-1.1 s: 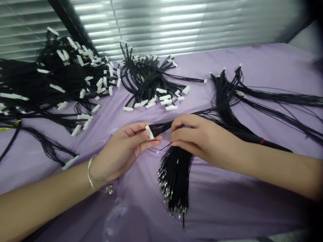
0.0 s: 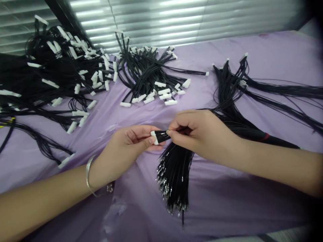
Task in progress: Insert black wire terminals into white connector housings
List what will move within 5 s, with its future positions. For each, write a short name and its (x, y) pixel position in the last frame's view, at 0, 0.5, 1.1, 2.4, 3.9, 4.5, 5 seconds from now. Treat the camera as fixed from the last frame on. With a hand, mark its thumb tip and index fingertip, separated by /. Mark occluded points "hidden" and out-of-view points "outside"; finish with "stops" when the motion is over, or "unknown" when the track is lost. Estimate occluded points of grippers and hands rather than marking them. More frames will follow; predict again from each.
black wire with metal terminal: (167, 133) (163, 135) (159, 135) (162, 138) (165, 134) (163, 136) hidden
right hand: (172, 134)/(174, 141) (167, 134)/(165, 140) (173, 135)/(165, 140) (170, 136)/(167, 140) (169, 135)/(171, 138) (165, 135)/(169, 141) (182, 145)/(179, 147)

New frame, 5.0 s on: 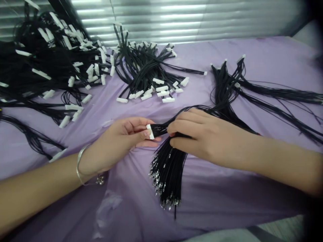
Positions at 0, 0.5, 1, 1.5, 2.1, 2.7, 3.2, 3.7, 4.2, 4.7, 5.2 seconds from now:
black wire with metal terminal: (169, 140) (173, 130) (171, 131) (163, 132) (159, 134) (157, 134) (158, 134) hidden hidden hidden hidden
black wire with metal terminal: hidden hidden hidden hidden hidden hidden hidden hidden (157, 153) (166, 131) (166, 131)
left hand: (158, 132)/(160, 127) (158, 132)/(160, 128) (158, 133)/(161, 129) (160, 134)/(164, 132) (159, 133)/(161, 131) (161, 136)/(164, 129) (163, 136)/(166, 131) (155, 129)/(157, 123) (155, 131)/(158, 125) (156, 134)/(158, 128) (156, 134)/(156, 127)
right hand: (178, 142)/(175, 144) (178, 133)/(180, 139) (179, 134)/(180, 141) (169, 133)/(170, 138) (163, 134)/(165, 137) (160, 135)/(161, 139) (161, 135)/(160, 140) (168, 153)/(170, 155) (165, 149)/(163, 154) (173, 133)/(174, 138) (172, 134)/(175, 140)

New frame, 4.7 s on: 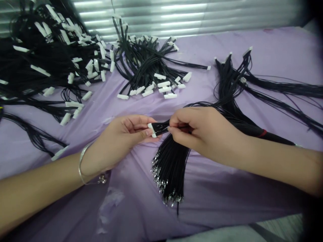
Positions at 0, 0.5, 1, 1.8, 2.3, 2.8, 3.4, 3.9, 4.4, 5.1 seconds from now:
white connector with black wires: (158, 128) (158, 129) (158, 130) (156, 131) (156, 126) (158, 128) (157, 129) (157, 129) (157, 128) (174, 114)
black wire with metal terminal: (168, 128) (167, 128) (164, 129) (160, 132) hidden hidden hidden hidden hidden hidden
black wire with metal terminal: hidden hidden hidden hidden (160, 145) (169, 130) (165, 129) (164, 128) (165, 129) hidden
left hand: (157, 131)/(159, 125) (157, 131)/(157, 124) (159, 131)/(160, 126) (159, 131)/(160, 126) (158, 128)/(158, 121) (159, 131)/(159, 124) (159, 131)/(159, 125) (159, 130)/(158, 124) (159, 129)/(160, 124) (151, 134)/(159, 115)
right hand: (174, 131)/(176, 136) (174, 131)/(176, 137) (170, 131)/(172, 136) (163, 132)/(163, 135) (169, 153)/(169, 159) (173, 131)/(174, 135) (170, 130)/(169, 133) (169, 130)/(171, 133) (169, 131)/(169, 135) (210, 110)/(196, 107)

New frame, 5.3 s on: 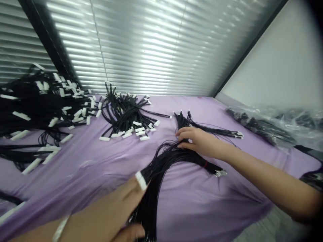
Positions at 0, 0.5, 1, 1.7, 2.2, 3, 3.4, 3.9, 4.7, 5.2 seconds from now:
white connector with black wires: (163, 149) (176, 111) (209, 127) hidden hidden hidden hidden hidden hidden hidden
white connector with black wires: hidden hidden hidden hidden (156, 93) (152, 138) (147, 145) (146, 144) (150, 149) (159, 146)
black wire with metal terminal: hidden hidden hidden hidden hidden hidden hidden (141, 184) (138, 181) (139, 168)
left hand: (131, 233)/(152, 181) (138, 234)/(163, 201) (142, 241)/(162, 199) outside/(160, 199) (144, 223)/(155, 208) (121, 152)/(121, 149) (124, 156)/(125, 150) (119, 149)/(121, 139) (127, 160)/(128, 153) (134, 173)/(138, 171)
right hand: (178, 143)/(179, 144) (199, 93)/(203, 97) (198, 108)/(197, 103) (181, 120)/(182, 115) (150, 94)/(151, 93) (177, 118)/(173, 114) (147, 184)/(147, 184) (143, 181)/(143, 184) (142, 182)/(140, 182) (143, 170)/(146, 176)

